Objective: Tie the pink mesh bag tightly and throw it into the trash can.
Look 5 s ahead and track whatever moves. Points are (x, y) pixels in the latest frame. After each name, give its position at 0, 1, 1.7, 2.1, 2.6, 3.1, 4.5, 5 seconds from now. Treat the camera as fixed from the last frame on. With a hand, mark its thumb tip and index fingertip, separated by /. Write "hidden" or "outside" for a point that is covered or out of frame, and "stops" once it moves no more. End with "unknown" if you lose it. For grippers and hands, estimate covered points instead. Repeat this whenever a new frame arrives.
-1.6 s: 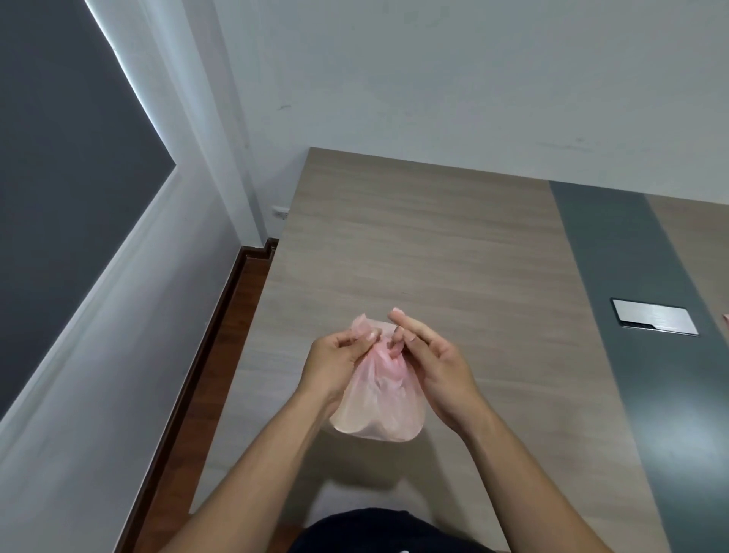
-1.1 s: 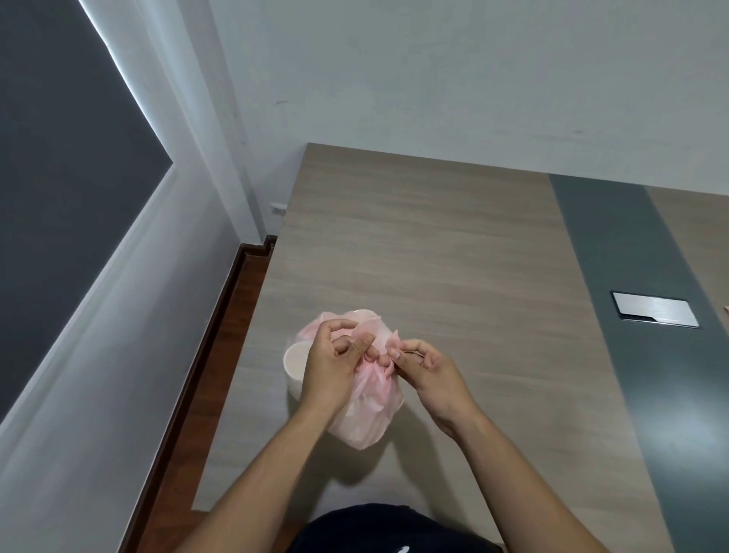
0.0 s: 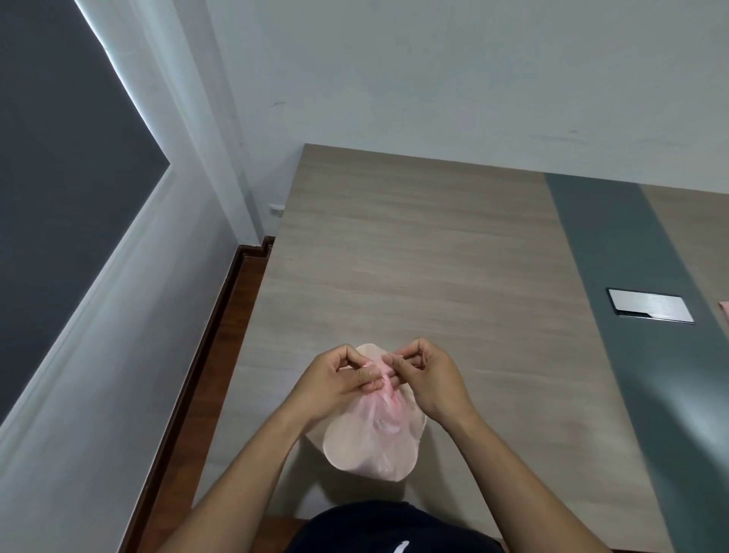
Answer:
pink trash bag: (374, 422) (359, 417) (364, 401) (367, 397) (367, 389) (369, 394) outside outside
left hand: (376, 375)/(366, 374) (363, 360)/(359, 362) (363, 359)/(359, 361) (345, 362)/(341, 369) (347, 374)/(344, 361) (373, 401)/(374, 393) outside outside
right hand: (388, 359)/(398, 363) (366, 373)/(359, 380) (370, 373)/(373, 370) (385, 374)/(386, 376) (392, 371)/(396, 377) (387, 408)/(385, 397) outside outside

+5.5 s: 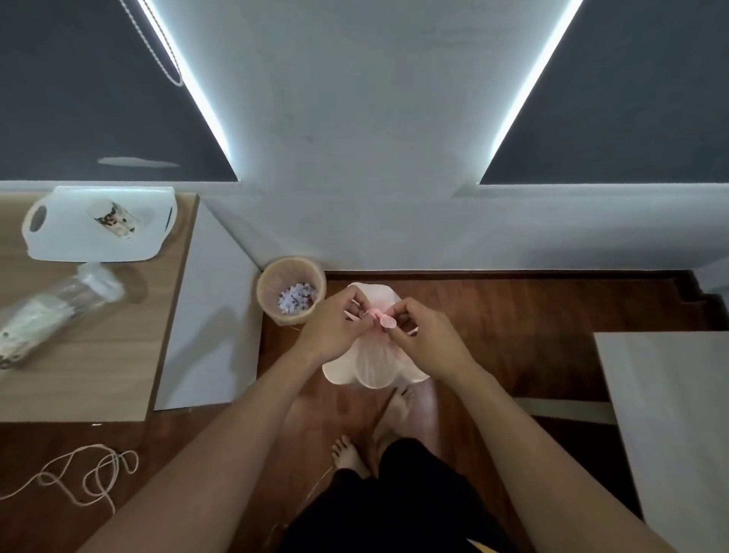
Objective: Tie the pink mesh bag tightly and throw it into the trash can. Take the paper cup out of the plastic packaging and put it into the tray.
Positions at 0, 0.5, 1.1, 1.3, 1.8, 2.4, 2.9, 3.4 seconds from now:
pink trash bag: (374, 342) (364, 320) (359, 305) (357, 299) (357, 307) stops
left hand: (374, 318)/(368, 315) (370, 279)/(364, 275) (350, 284)/(347, 284) (344, 288)/(343, 280) (334, 276)/(338, 276) (298, 285)/(305, 283) (156, 347)/(167, 341) (32, 393)/(47, 385)
right hand: (382, 320)/(388, 322) (378, 278)/(383, 280) (353, 278)/(359, 283) (355, 286)/(354, 279) (361, 271)/(361, 268) (332, 266)/(331, 267) (215, 300)/(213, 300) (122, 334)/(125, 336)

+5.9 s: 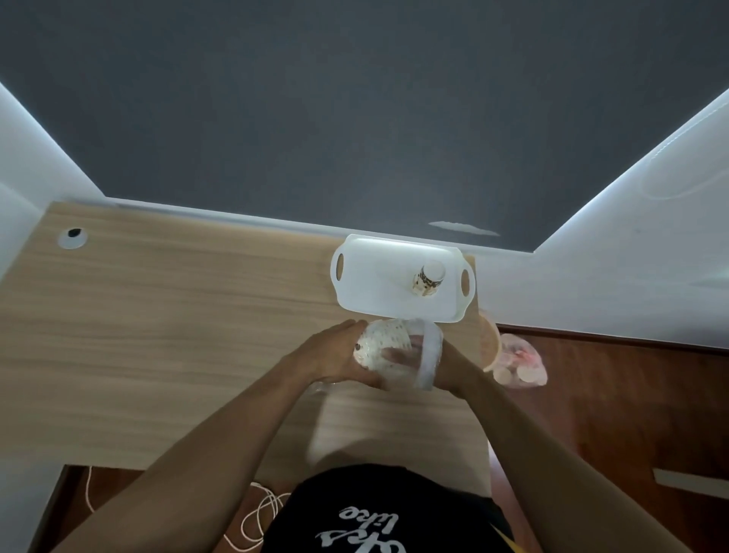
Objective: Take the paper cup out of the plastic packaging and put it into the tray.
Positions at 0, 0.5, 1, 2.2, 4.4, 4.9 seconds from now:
clear plastic packaging: (390, 353) (372, 342) (337, 329) (388, 266) (406, 332) (395, 338)
stack of patterned paper cups: (388, 341) (389, 328) (433, 305) (447, 274) (435, 267) (435, 267)
stack of patterned paper cups: (363, 352) (336, 362) (310, 339) (373, 306) (390, 339) (381, 340)
left hand: (389, 385)/(376, 342) (384, 361)/(375, 319) (342, 342)/(308, 316) (402, 290)/(380, 292) (403, 365)/(398, 330) (379, 370)/(367, 340)
right hand: (377, 349)/(367, 341) (403, 354)/(409, 324) (440, 304)/(439, 299) (429, 298)/(446, 271) (391, 338)/(408, 352) (418, 349)/(410, 341)

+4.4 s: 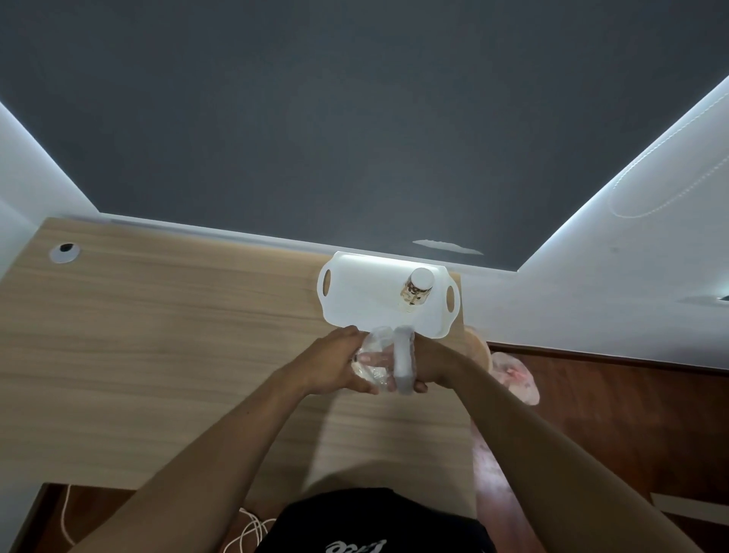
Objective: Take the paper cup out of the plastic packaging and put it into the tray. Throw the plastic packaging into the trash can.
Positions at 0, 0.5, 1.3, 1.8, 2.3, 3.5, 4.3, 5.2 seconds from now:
clear plastic packaging: (382, 359) (371, 365) (326, 362) (349, 371) (349, 371) (345, 413) (487, 397) (562, 358)
stack of patterned paper cups: (369, 365) (360, 366) (422, 319) (390, 302) (389, 311) (420, 284) stops
left hand: (381, 393)/(377, 356) (357, 398)/(346, 366) (308, 391)/(284, 370) (388, 332)/(376, 300) (400, 334)/(384, 294) (332, 394)/(340, 398) (446, 394)/(450, 370) (536, 349)/(517, 347)
right hand: (367, 365)/(385, 379) (396, 376)/(387, 367) (443, 307)/(458, 336) (421, 307)/(415, 327) (397, 308)/(405, 291) (404, 369)/(426, 355) (517, 386)/(506, 387) (571, 356)/(549, 361)

